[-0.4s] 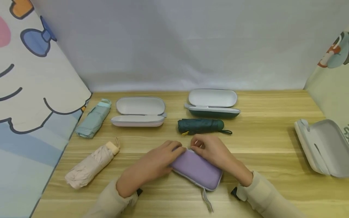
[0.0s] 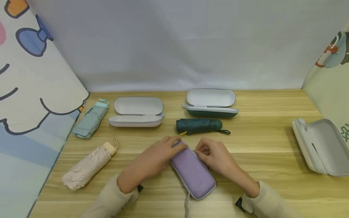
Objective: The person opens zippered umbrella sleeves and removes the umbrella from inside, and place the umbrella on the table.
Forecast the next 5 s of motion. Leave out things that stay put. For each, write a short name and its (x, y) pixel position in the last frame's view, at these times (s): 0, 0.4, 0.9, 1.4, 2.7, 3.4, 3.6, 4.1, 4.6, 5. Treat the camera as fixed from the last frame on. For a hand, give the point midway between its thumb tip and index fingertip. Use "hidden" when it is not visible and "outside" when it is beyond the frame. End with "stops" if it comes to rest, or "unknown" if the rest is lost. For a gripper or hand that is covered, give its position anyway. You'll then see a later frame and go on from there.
purple zippered umbrella case: (191, 170) (186, 172) (174, 173) (176, 173) (176, 171) (175, 172) (179, 173) stops
left hand: (176, 149) (175, 143) (176, 142) (173, 162) (178, 172) stops
right hand: (193, 150) (194, 157) (191, 166) (192, 165) (199, 156) (198, 150) (197, 147) (196, 147) stops

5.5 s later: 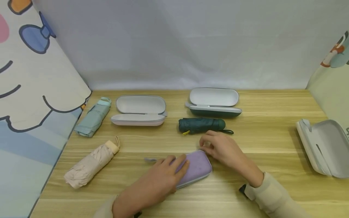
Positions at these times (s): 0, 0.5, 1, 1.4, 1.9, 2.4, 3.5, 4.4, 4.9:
right hand: (198, 146) (196, 147) (192, 150) (191, 150) (187, 150) (182, 150) (177, 149) (191, 155) (192, 162)

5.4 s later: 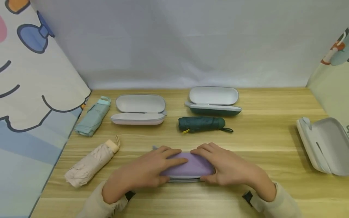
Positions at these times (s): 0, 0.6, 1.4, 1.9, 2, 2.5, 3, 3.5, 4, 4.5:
purple zippered umbrella case: (186, 167) (186, 164) (185, 158) (185, 158) (185, 158) (185, 158) (184, 161) (184, 165) (188, 165) (199, 168)
folded purple umbrella: hidden (186, 169) (186, 169) (186, 170) (186, 170) (185, 171) (184, 174) (186, 178) (179, 167) (163, 150)
left hand: (177, 166) (181, 158) (185, 164) (186, 167) (186, 167) (184, 168) (181, 169) (180, 174) (171, 167) (159, 151)
right hand: (192, 161) (194, 147) (199, 136) (202, 135) (202, 135) (202, 135) (200, 137) (199, 140) (203, 140) (211, 143)

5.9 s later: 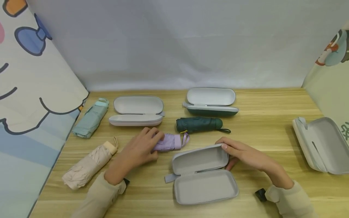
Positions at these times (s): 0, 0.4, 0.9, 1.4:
purple zippered umbrella case: (204, 173) (213, 154) (246, 125) hidden
right hand: (213, 145) (228, 133) (265, 124) unknown

